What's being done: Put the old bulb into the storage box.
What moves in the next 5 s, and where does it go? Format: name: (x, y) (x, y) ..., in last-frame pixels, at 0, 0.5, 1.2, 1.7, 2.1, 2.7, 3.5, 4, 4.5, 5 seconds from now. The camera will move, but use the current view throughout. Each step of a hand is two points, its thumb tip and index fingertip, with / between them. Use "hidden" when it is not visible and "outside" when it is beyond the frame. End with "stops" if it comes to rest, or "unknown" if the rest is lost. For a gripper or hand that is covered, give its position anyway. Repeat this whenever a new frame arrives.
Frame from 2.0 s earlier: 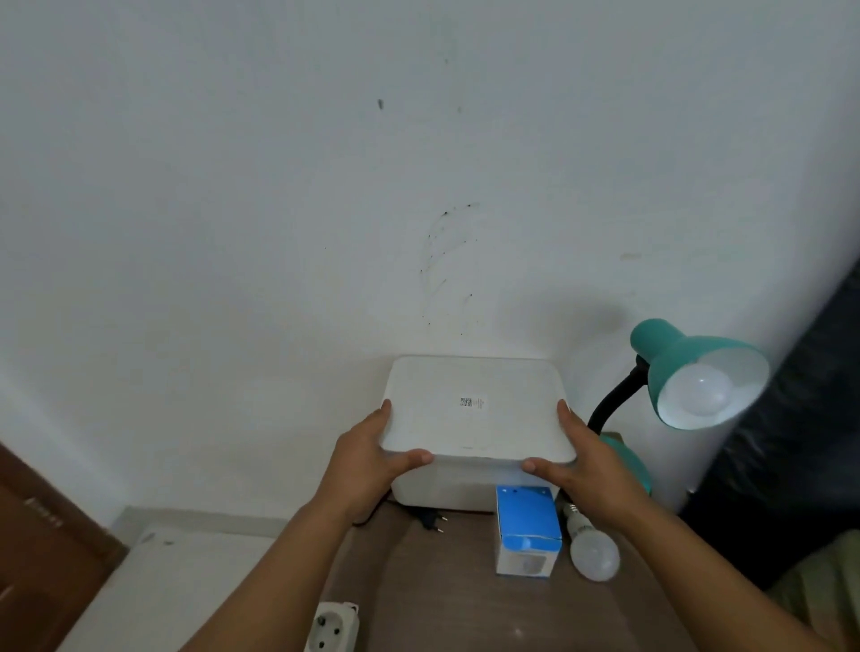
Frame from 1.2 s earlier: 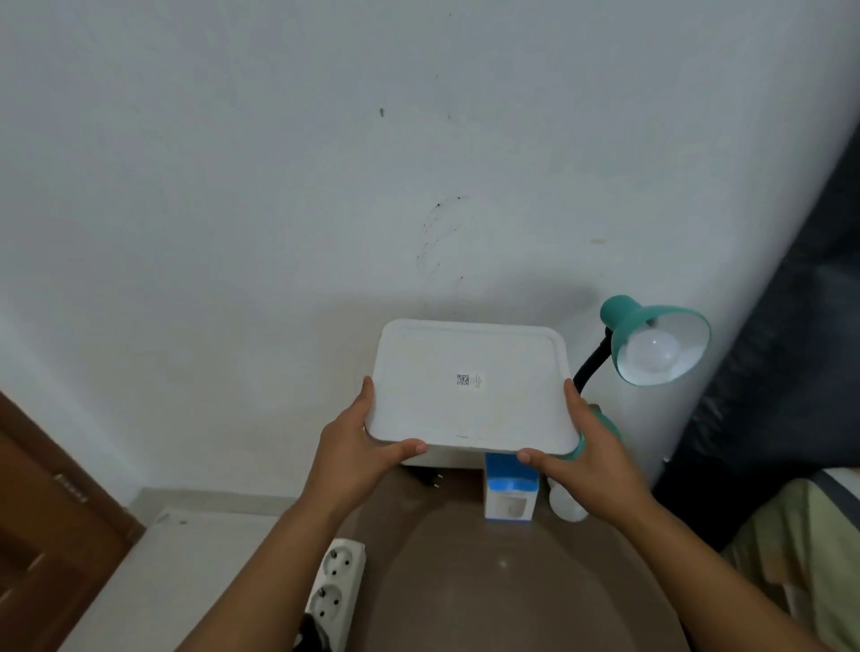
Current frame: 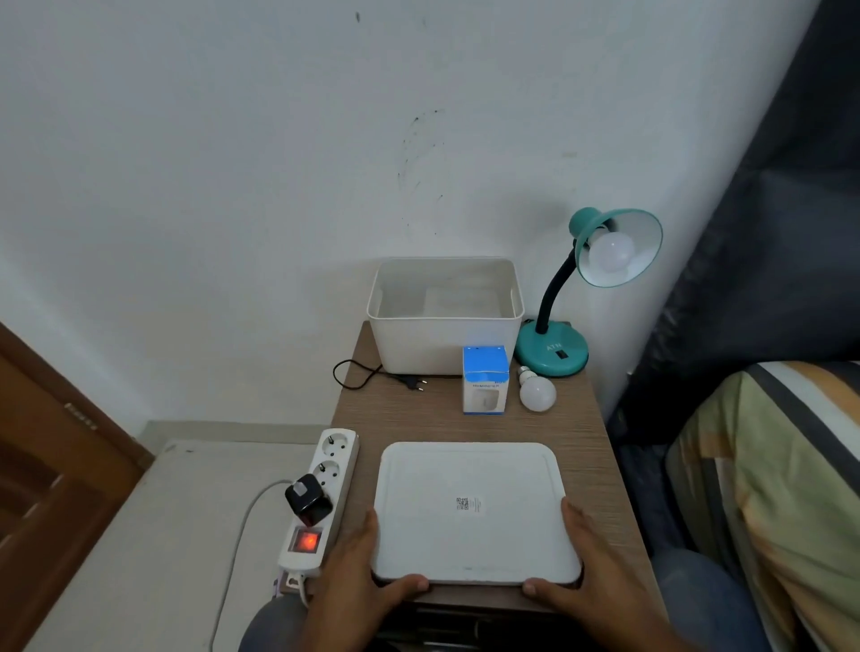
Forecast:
white light bulb: (536, 391) (536, 391) (536, 391) (533, 385) (554, 378) (490, 292) (493, 297) stops
left hand: (428, 567)/(361, 493) (426, 565)/(370, 501) (422, 426)/(383, 389) (426, 305)/(374, 285) (420, 314)/(386, 298) (422, 313)/(385, 294) (420, 311)/(389, 298) (398, 391)/(387, 364) (439, 560)/(381, 483) (440, 577)/(381, 494)
right hand: (528, 578)/(577, 485) (516, 576)/(567, 495) (547, 444)/(562, 408) (519, 382)/(528, 365) (542, 391)/(553, 358) (481, 298)/(488, 274) (492, 298)/(501, 268) (522, 407)/(533, 370) (528, 560)/(552, 484) (528, 586)/(551, 494)

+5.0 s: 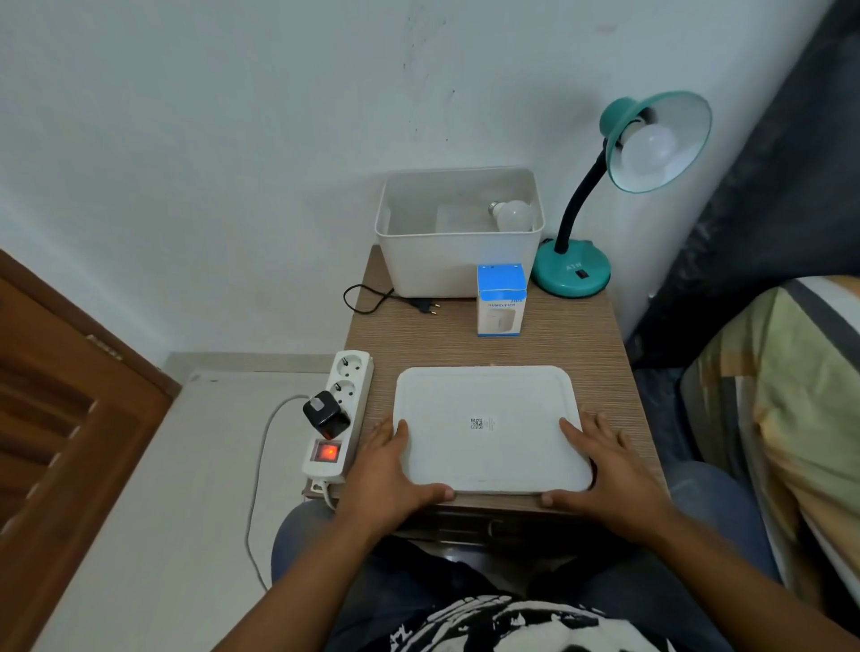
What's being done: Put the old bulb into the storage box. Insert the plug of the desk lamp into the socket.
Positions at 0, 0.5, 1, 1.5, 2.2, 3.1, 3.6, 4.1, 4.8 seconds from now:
white storage box lid: (488, 428) (494, 351) (470, 229) (464, 205) stops
black lamp plug with cord: (423, 305) (423, 305) (423, 305) (423, 305) (423, 305) (423, 305) (417, 303) (422, 324) (387, 336)
left hand: (454, 482)/(396, 409) (452, 411)/(389, 333) (430, 262)/(380, 204) (429, 226)/(389, 186) (420, 233)/(394, 202) (358, 373)/(356, 334) (344, 372)/(340, 343) stops
right hand: (540, 490)/(565, 408) (557, 424)/(590, 329) (526, 275)/(550, 212) (508, 240)/(533, 191) (503, 237)/(528, 190) (424, 285)/(420, 256) (412, 327)/(416, 299) (408, 330)/(412, 321) (378, 343)/(372, 325)

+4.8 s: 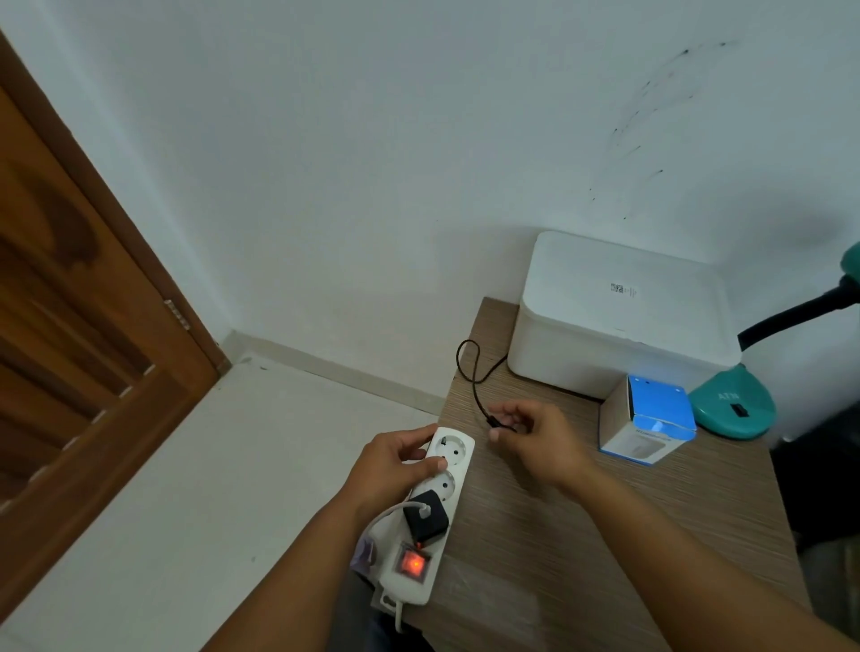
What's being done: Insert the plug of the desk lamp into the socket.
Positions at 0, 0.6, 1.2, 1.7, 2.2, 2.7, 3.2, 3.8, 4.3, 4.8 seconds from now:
black lamp plug with cord: (499, 425) (459, 432) (449, 441) (448, 443) (449, 445) (450, 446) (450, 451) (445, 446) stops
left hand: (445, 463)/(448, 425) (445, 467)/(449, 430) (444, 465)/(444, 427) (445, 466)/(444, 427) (444, 466)/(444, 427) (444, 469)/(444, 429) (443, 469)/(444, 429) (444, 464)/(436, 428) (460, 426)/(464, 408) (672, 519)/(676, 495)
right hand: (491, 434)/(487, 409) (456, 439)/(447, 430) (452, 442)/(438, 439) (454, 444)/(439, 444) (456, 444)/(441, 446) (454, 446)/(439, 447) (448, 447)/(439, 440) (456, 458)/(451, 424) (574, 516)/(563, 485) (738, 563)/(733, 529)

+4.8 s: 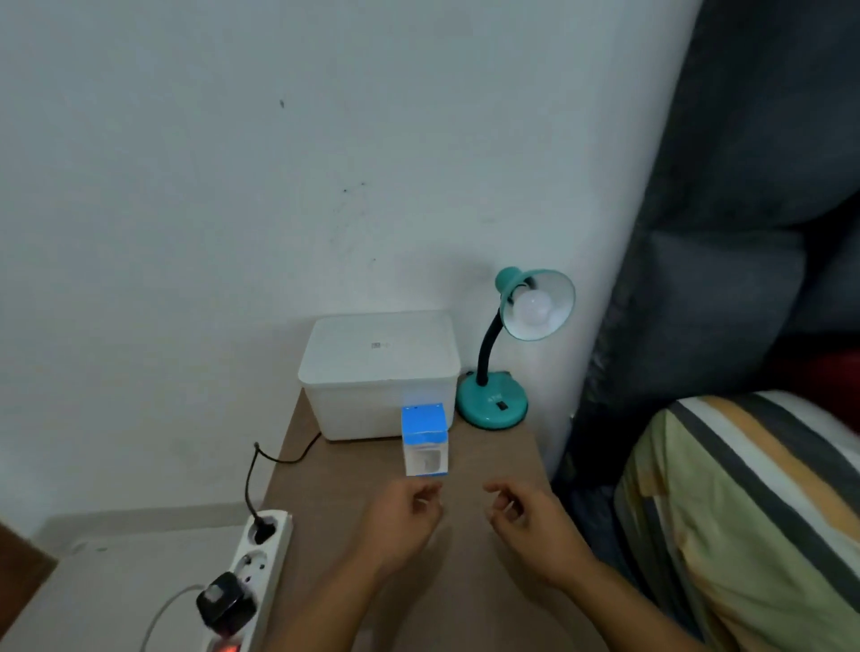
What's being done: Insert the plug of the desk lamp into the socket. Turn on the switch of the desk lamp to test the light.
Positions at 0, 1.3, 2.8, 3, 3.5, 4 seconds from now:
left hand: (440, 501)/(444, 483) (520, 452)/(488, 407) (522, 444)/(491, 403) stops
right hand: (490, 514)/(481, 490) (508, 427)/(508, 395) stops

